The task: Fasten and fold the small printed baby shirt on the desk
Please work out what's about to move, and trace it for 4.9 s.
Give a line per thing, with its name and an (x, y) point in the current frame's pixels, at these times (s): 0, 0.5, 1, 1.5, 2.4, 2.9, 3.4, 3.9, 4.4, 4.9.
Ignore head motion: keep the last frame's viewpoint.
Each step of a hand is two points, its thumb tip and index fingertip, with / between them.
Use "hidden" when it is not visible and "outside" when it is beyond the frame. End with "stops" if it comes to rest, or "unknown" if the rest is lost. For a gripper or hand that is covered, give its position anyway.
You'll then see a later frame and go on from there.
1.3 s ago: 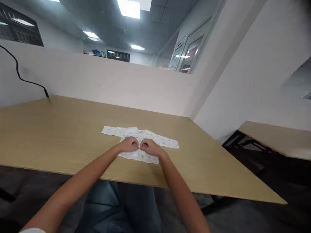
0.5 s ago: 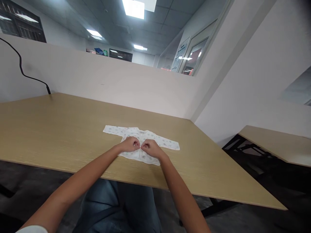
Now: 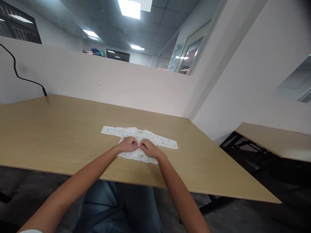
left hand: (138, 147)/(137, 148) (136, 147)/(137, 147) (136, 147)/(137, 147) (138, 147)/(138, 147) (135, 147)/(136, 147) (135, 146)/(136, 147) (137, 145)/(136, 146) (139, 139)/(136, 146) stops
right hand: (142, 146)/(141, 148) (143, 149)/(140, 148) (142, 148)/(140, 149) (140, 148)/(140, 148) (140, 148)/(140, 148) (141, 143)/(142, 145) (140, 145)/(140, 145) (140, 140)/(140, 146) stops

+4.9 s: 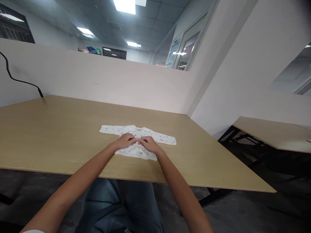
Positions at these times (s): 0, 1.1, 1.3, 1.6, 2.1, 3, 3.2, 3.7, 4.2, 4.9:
white printed baby shirt: (138, 142) (138, 143) (138, 143) (138, 143) (138, 143) (138, 142) (138, 142) (137, 137) (141, 126) (135, 145)
right hand: (138, 139)/(139, 145) (139, 140)/(143, 146) (139, 140)/(144, 146) (138, 141)/(144, 146) (139, 140)/(144, 146) (162, 134)/(159, 131) (165, 136)/(164, 134) (170, 131)/(169, 132) (177, 125)/(177, 125) (178, 147)/(173, 149)

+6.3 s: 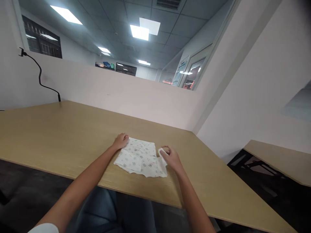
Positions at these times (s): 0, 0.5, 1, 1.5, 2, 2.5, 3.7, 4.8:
white printed baby shirt: (140, 158) (139, 156) (139, 156) (139, 159) (138, 163) (138, 165) (141, 148) (141, 148)
left hand: (128, 137)/(128, 139) (128, 141)/(128, 142) (130, 142)/(131, 137) (130, 143)/(128, 137) (123, 127)/(132, 130) (129, 156)/(131, 150) (135, 150)/(130, 150) (135, 139)/(133, 144)
right hand: (160, 151)/(161, 149) (154, 145)/(154, 146) (153, 147)/(153, 146) (153, 147)/(156, 143) (167, 142)/(159, 140) (150, 154)/(150, 155) (150, 151)/(154, 157) (150, 144)/(149, 151)

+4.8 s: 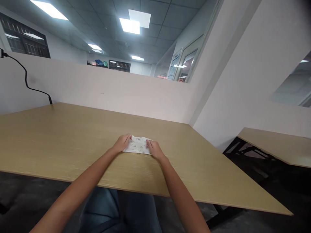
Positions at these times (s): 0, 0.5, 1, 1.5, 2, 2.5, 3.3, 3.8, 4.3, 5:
left hand: (131, 136)/(130, 141) (133, 138)/(126, 143) (134, 140)/(132, 145) (136, 143)/(130, 148) (135, 139)/(128, 144) (124, 127)/(134, 129) (122, 128)/(127, 130) (120, 126)/(130, 125) stops
right hand: (147, 140)/(147, 147) (144, 142)/(145, 149) (143, 143)/(141, 147) (142, 143)/(143, 150) (145, 140)/(148, 148) (161, 132)/(149, 131) (158, 134)/(157, 136) (164, 133)/(154, 129) (165, 133)/(155, 129) (166, 133)/(152, 129)

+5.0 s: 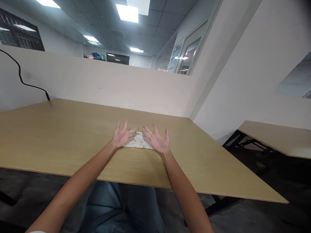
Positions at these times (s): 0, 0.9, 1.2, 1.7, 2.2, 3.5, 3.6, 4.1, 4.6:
left hand: (119, 121)/(129, 119) (120, 121)/(131, 121) (120, 121)/(132, 122) (120, 121)/(130, 121) (120, 121)/(129, 121) (139, 137)/(140, 138) (137, 137)/(139, 138) (136, 142)/(139, 140) (137, 144)/(138, 137)
right hand: (167, 127)/(153, 123) (167, 127)/(150, 124) (167, 127)/(150, 125) (166, 127)/(152, 124) (165, 127)/(152, 123) (155, 129)/(144, 128) (151, 130)/(143, 131) (154, 129)/(156, 137) (145, 137)/(143, 135)

